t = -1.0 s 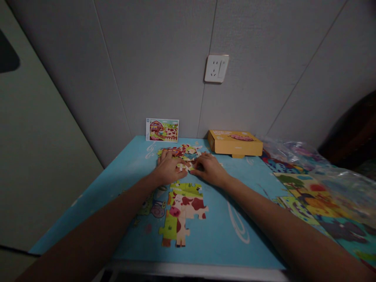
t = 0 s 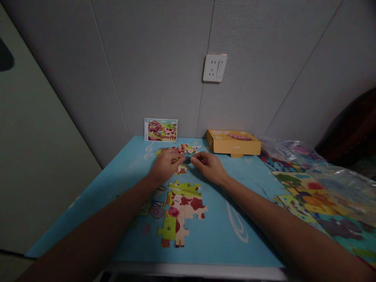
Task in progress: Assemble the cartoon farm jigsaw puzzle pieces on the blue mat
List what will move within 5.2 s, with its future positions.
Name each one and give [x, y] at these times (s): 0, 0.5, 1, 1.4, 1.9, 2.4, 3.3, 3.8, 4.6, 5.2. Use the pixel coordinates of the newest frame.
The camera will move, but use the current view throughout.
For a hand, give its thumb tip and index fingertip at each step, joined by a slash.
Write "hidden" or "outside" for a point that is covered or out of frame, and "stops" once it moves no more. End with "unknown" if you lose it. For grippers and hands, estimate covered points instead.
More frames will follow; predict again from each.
brown puzzle piece with white fence and green edge: [190, 162] [191, 166] [193, 168] [200, 205] [209, 222] [218, 215] [197, 233] [198, 234] [194, 207] [196, 186]
left hand: [184, 159]/[184, 159] [185, 163]/[192, 152] [186, 166]/[191, 162] [193, 179]/[194, 182] [190, 186]/[189, 191] [190, 187]/[190, 192] [189, 187]/[189, 192] [189, 187]/[189, 191] [190, 185]/[186, 192] [193, 180]/[186, 186]
right hand: [191, 159]/[194, 163] [193, 161]/[190, 157] [195, 161]/[200, 169] [200, 196]/[208, 198] [208, 212]/[215, 213] [217, 208]/[225, 207] [198, 226]/[207, 222] [202, 230]/[209, 221] [197, 199]/[198, 198] [196, 173]/[207, 182]

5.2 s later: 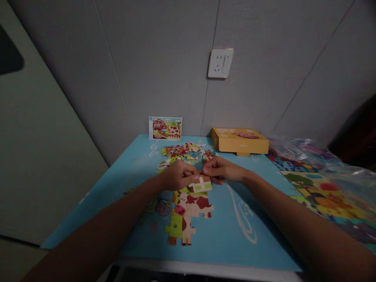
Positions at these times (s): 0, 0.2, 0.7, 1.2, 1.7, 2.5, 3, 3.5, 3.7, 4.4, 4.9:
brown puzzle piece with white fence and green edge: [201, 184] [198, 185] [210, 178] [226, 217] [208, 177] [206, 159] stops
fence puzzle piece with cow legs: hidden hidden hidden hidden hidden [185, 165] [185, 165] [189, 168] [189, 168] [192, 168] [193, 169]
left hand: [197, 178]/[190, 185] [197, 178]/[188, 185] [197, 177]/[193, 186] [198, 183]/[194, 189] [191, 170]/[188, 175] [186, 174]/[183, 164] [183, 173]/[175, 166] [182, 173]/[181, 172] [182, 174]/[183, 173] [185, 172]/[183, 173] [190, 161]/[190, 164]
right hand: [200, 172]/[211, 180] [202, 188]/[210, 189] [202, 174]/[204, 176] [224, 219]/[228, 214] [204, 175]/[217, 180] [210, 154]/[216, 161] [196, 168]/[196, 165] [193, 173]/[194, 166] [193, 175]/[195, 168] [192, 177]/[196, 167] [194, 167]/[200, 171]

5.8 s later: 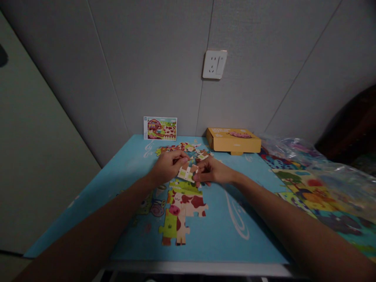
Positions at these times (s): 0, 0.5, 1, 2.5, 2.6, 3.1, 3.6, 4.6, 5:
fence puzzle piece with cow legs: [188, 173] [190, 165] [201, 207] [204, 224] [199, 224] [199, 212] [200, 200] [203, 212] [202, 224]
left hand: [187, 159]/[188, 162] [186, 158]/[189, 156] [192, 172]/[188, 177] [192, 192]/[188, 196] [191, 191]/[187, 199] [195, 204]/[191, 207] [200, 195]/[189, 197] [196, 205]/[189, 207] [195, 206]/[190, 210]
right hand: [193, 181]/[197, 184] [193, 168]/[198, 170] [202, 203]/[207, 205] [214, 224]/[214, 220] [211, 225]/[211, 221] [210, 211]/[209, 212] [211, 206]/[210, 207] [212, 212]/[212, 214] [214, 226]/[214, 227]

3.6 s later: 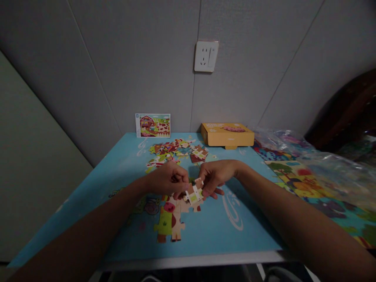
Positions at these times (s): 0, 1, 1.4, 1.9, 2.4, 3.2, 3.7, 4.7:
fence puzzle piece with cow legs: [194, 195] [198, 207] [197, 219] [204, 225] [199, 219] [200, 227] [201, 230] [208, 225]
left hand: [194, 191]/[183, 193] [191, 201]/[183, 203] [189, 202]/[184, 206] [187, 202]/[184, 205] [190, 208]/[189, 207] [190, 209]/[190, 209] [192, 213]/[191, 214] [193, 215]/[198, 214]
right hand: [205, 200]/[205, 202] [206, 206]/[207, 209] [208, 220]/[209, 221] [217, 230]/[223, 227] [208, 223]/[217, 217] [213, 237]/[221, 225] [214, 238]/[223, 224] [220, 231]/[228, 219]

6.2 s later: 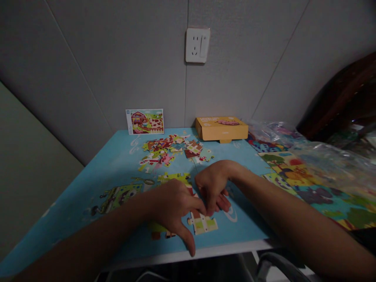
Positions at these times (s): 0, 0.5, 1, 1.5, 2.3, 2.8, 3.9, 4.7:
left hand: [199, 255]/[205, 217] [193, 234]/[200, 212] [180, 173]/[179, 173] [156, 149]/[152, 147] [150, 140]/[149, 134] [161, 149]/[155, 141] [161, 151]/[160, 145] [170, 157]/[176, 153]
right hand: [211, 227]/[220, 212] [213, 228]/[220, 213] [188, 176]/[195, 180] [189, 154]/[194, 143] [187, 148]/[187, 140] [188, 152]/[189, 149] [183, 157]/[182, 151] [179, 160]/[175, 152]

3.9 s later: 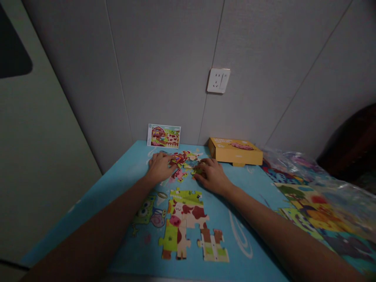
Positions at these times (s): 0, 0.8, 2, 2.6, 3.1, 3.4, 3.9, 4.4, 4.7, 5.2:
fence puzzle piece with cow legs: [213, 245] [213, 245] [213, 245] [213, 245] [210, 248] [211, 247] [211, 255] [202, 189] [202, 180] [202, 181]
small fence and grass puzzle piece: hidden hidden [183, 164] [182, 171] [184, 171] [182, 171] [184, 169] [184, 170] [184, 170] [191, 177]
left hand: [175, 166]/[175, 160] [183, 174]/[189, 171] [175, 169]/[179, 163] [182, 174]/[180, 164] [186, 181]/[183, 167] [183, 180]/[182, 164] [181, 179]/[184, 162] [179, 175]/[187, 163] [178, 174]/[186, 162] [188, 174]/[195, 168]
right hand: [195, 176]/[195, 170] [192, 178]/[188, 169] [192, 180]/[188, 169] [191, 182]/[186, 175] [216, 268]/[217, 239] [225, 267]/[223, 240] [226, 281]/[223, 245] [203, 189]/[210, 189] [202, 178]/[208, 179] [197, 172]/[200, 177]

